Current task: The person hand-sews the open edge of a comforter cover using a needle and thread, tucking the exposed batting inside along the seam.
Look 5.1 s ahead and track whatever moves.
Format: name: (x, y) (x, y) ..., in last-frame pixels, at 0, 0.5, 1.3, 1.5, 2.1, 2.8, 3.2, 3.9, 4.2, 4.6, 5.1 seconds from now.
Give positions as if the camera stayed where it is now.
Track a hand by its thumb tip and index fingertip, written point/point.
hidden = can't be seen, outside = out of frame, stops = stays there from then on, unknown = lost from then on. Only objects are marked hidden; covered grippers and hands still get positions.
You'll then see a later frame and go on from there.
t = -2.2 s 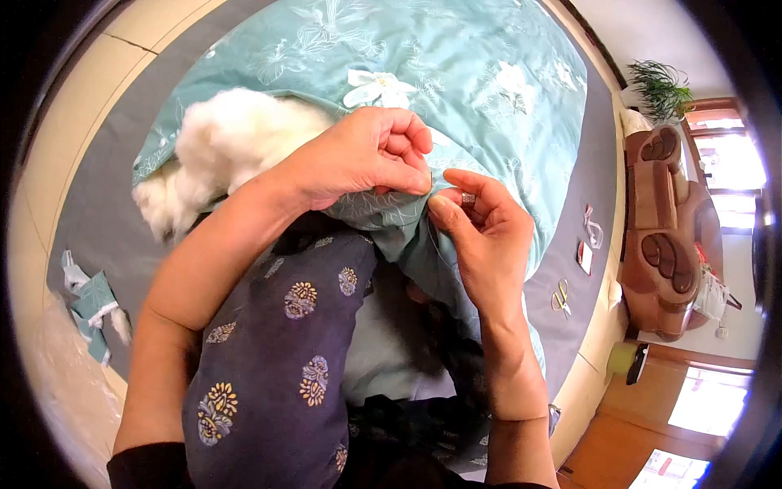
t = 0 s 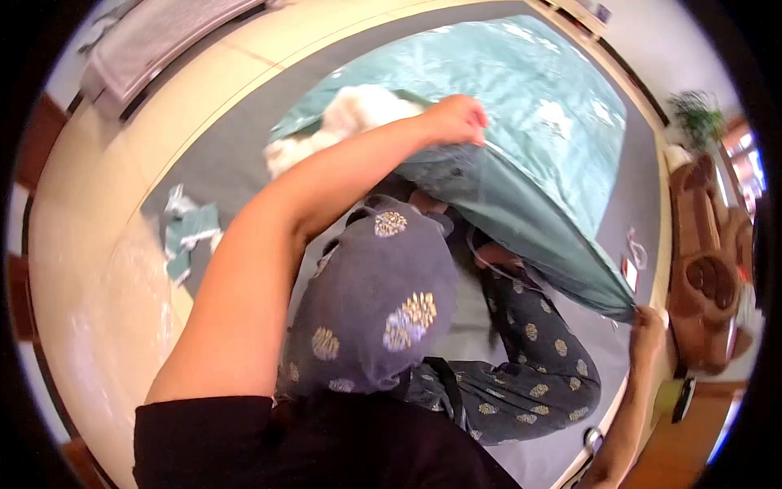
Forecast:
teal floral comforter with white batting: (495, 122) (490, 131) (484, 100) (477, 108) (469, 112) (466, 90) (464, 96) (469, 104) (469, 100) (478, 99) (477, 106)
left hand: (480, 143)/(482, 127) (283, 182)/(295, 140) (285, 61)/(284, 60) (276, 73)/(277, 69) (312, 58)/(326, 47) (398, 91)/(398, 59) (381, 129)/(385, 125) (412, 125)/(413, 121) (417, 111)/(416, 107) (449, 121)/(460, 113) (469, 125)/(468, 123)
right hand: (634, 315)/(633, 306) (648, 232)/(650, 233) (595, 249)/(597, 254) (603, 297)/(603, 302) (595, 276)/(602, 281) (473, 130)/(475, 124) (480, 135)/(483, 128) (495, 155)/(500, 152) (491, 162)/(497, 160) (484, 162)/(492, 161) (491, 184)/(492, 180)

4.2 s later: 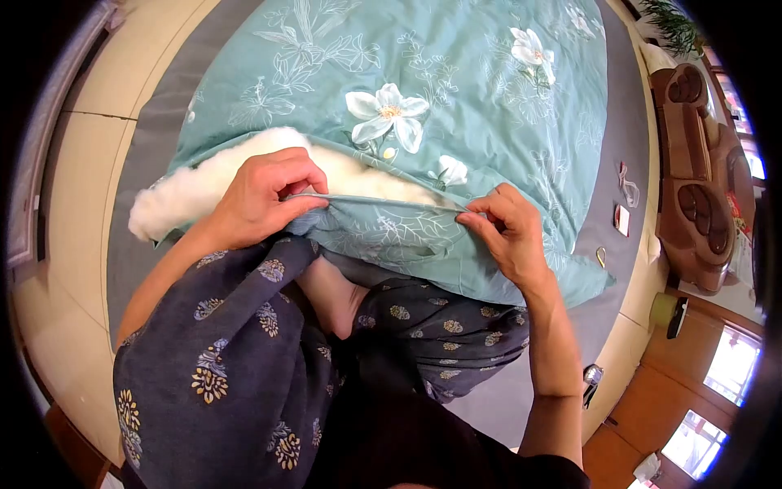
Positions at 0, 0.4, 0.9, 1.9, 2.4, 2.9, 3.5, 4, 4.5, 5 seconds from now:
teal floral comforter with white batting: (406, 108) (421, 97) (421, 108) (414, 98) (402, 98) (404, 99) (410, 95) (417, 99) (422, 103) (417, 108)
sewing needle with white thread: hidden hidden hidden hidden hidden hidden hidden hidden (465, 203) (504, 216)
left hand: (318, 205)/(314, 194) (380, 199)/(396, 177) (416, 186)/(413, 178) (413, 192)/(435, 166) (363, 205)/(358, 187) (379, 173)/(391, 155) (390, 157)/(403, 162) (425, 192)/(419, 187) (417, 188)/(417, 184) (417, 194)/(419, 187)
right hand: (460, 231)/(470, 217) (450, 229)/(461, 220) (463, 269)/(464, 254) (451, 260)/(454, 241) (435, 267)/(436, 246) (436, 278)/(437, 256) (435, 254)/(438, 232) (428, 225)/(433, 202) (451, 261)/(456, 236) (470, 278)/(477, 253)

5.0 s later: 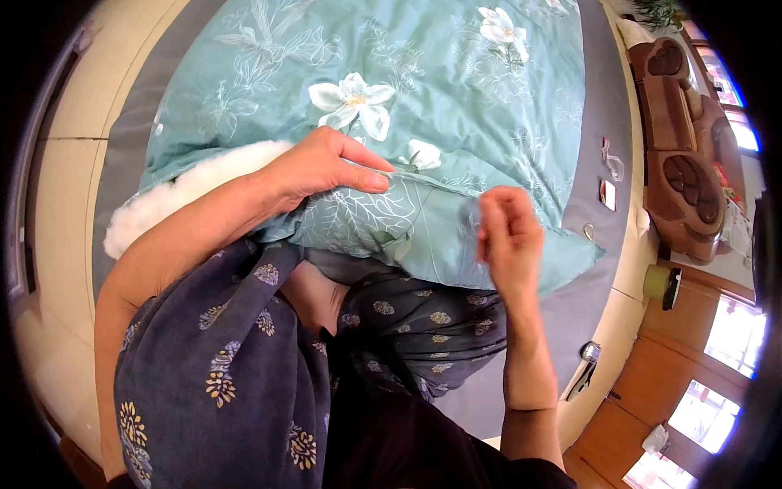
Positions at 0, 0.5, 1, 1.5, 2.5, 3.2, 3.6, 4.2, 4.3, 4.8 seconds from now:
teal floral comforter with white batting: (379, 95) (372, 96) (375, 102) (375, 102) (354, 100) (348, 103) (346, 103) (339, 104) stops
sewing needle with white thread: (479, 199) (429, 181) (416, 191) (416, 187) (410, 193) (406, 189) (384, 185) (398, 193) (398, 194) (392, 188)
right hand: (448, 268)/(453, 241) (425, 242)/(430, 214) (432, 249)/(439, 221) (432, 247)/(439, 217) (440, 244)/(444, 208) (435, 233)/(440, 193) (395, 241)/(401, 199) (424, 244)/(432, 197) (423, 245)/(432, 196) (424, 238)/(433, 188)

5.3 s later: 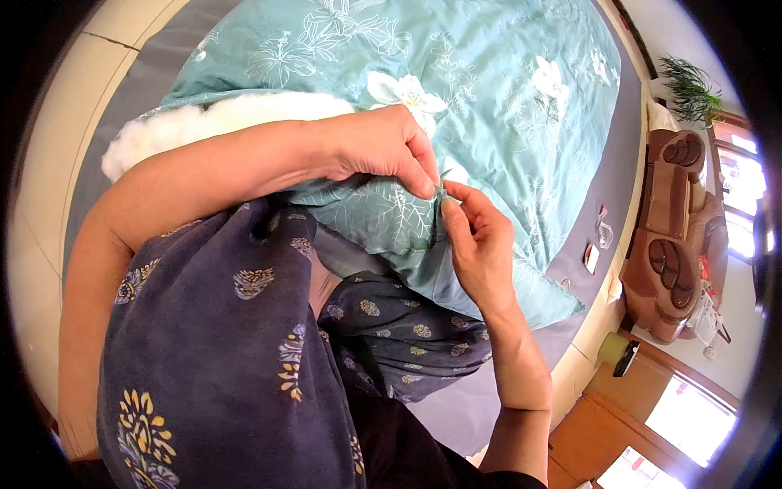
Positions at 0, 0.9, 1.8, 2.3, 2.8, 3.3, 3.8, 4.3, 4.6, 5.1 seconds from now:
teal floral comforter with white batting: (420, 100) (417, 100) (420, 98) (416, 98) (411, 98) (419, 101) (424, 106) (431, 98) (448, 102) (444, 89)
sewing needle with white thread: (441, 193) (445, 206) (433, 196) (439, 204) (426, 211) (423, 199) (469, 186) hidden outside (513, 238)
left hand: (431, 195)/(432, 186) (429, 195)/(428, 193) (422, 202)/(431, 194) (423, 192)/(423, 189) (422, 211)/(423, 210) (419, 209)/(423, 208) (420, 179)/(422, 177) (407, 148)/(405, 149) (412, 148)/(410, 149) (392, 150)/(402, 145)
right hand: (423, 247)/(448, 201) (450, 251)/(478, 201) (416, 237)/(456, 183) (452, 251)/(495, 197) (436, 242)/(485, 178) (427, 248)/(483, 185) (493, 253)/(551, 197) unknown

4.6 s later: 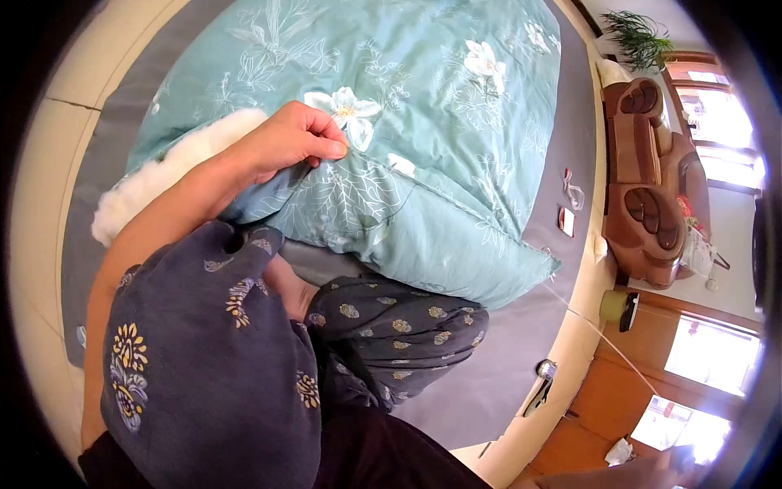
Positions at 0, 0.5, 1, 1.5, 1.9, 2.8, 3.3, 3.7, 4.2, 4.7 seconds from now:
teal floral comforter with white batting: (367, 104) (363, 93) (364, 101) (351, 94) (347, 93) (346, 86) (351, 85) (354, 88) (353, 94) (357, 94)
sewing needle with white thread: (679, 449) (463, 214) hidden hidden hidden hidden hidden hidden (437, 114) (366, 165)
left hand: (343, 152)/(343, 153) (324, 157)/(332, 151) (344, 164)/(353, 154) (290, 178)/(293, 141) (259, 193)/(257, 179) (282, 135)/(290, 128) (286, 129)/(296, 121) (304, 157)/(303, 145) (311, 159)/(319, 152) (300, 152)/(303, 154)

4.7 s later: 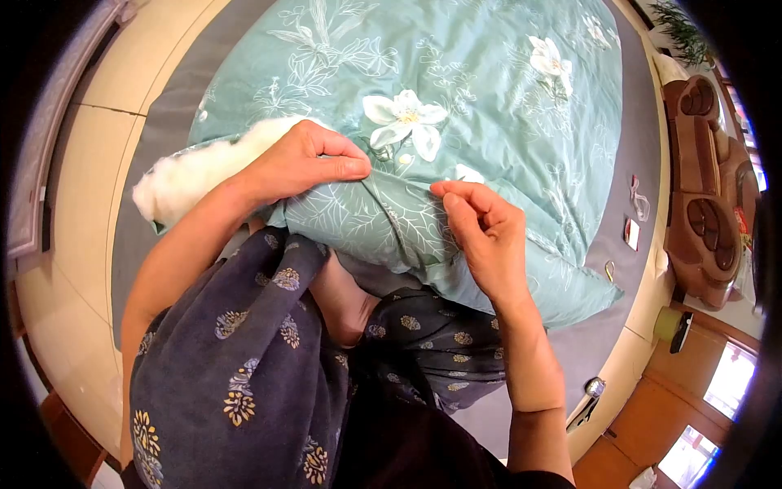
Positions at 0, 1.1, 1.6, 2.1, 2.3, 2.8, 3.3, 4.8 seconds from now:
teal floral comforter with white batting: (422, 108) (412, 114) (404, 112) (395, 118) (392, 115) (389, 116) (384, 116) (381, 118)
sewing needle with white thread: (435, 191) (405, 193) (413, 197) (401, 197) (410, 192) (396, 185) (413, 198) (416, 197)
left hand: (362, 172)/(365, 172) (363, 176)/(370, 174) (372, 172)/(378, 169) (385, 180)/(387, 180) (379, 177)/(376, 175) (373, 183)/(378, 178) (373, 178)/(378, 177) (364, 186)/(376, 180)
right hand: (440, 202)/(447, 198) (420, 212)/(427, 200) (427, 221)/(434, 206) (409, 222)/(412, 206) (419, 221)/(422, 203) (402, 231)/(403, 211) (421, 237)/(421, 213) (412, 242)/(403, 212)

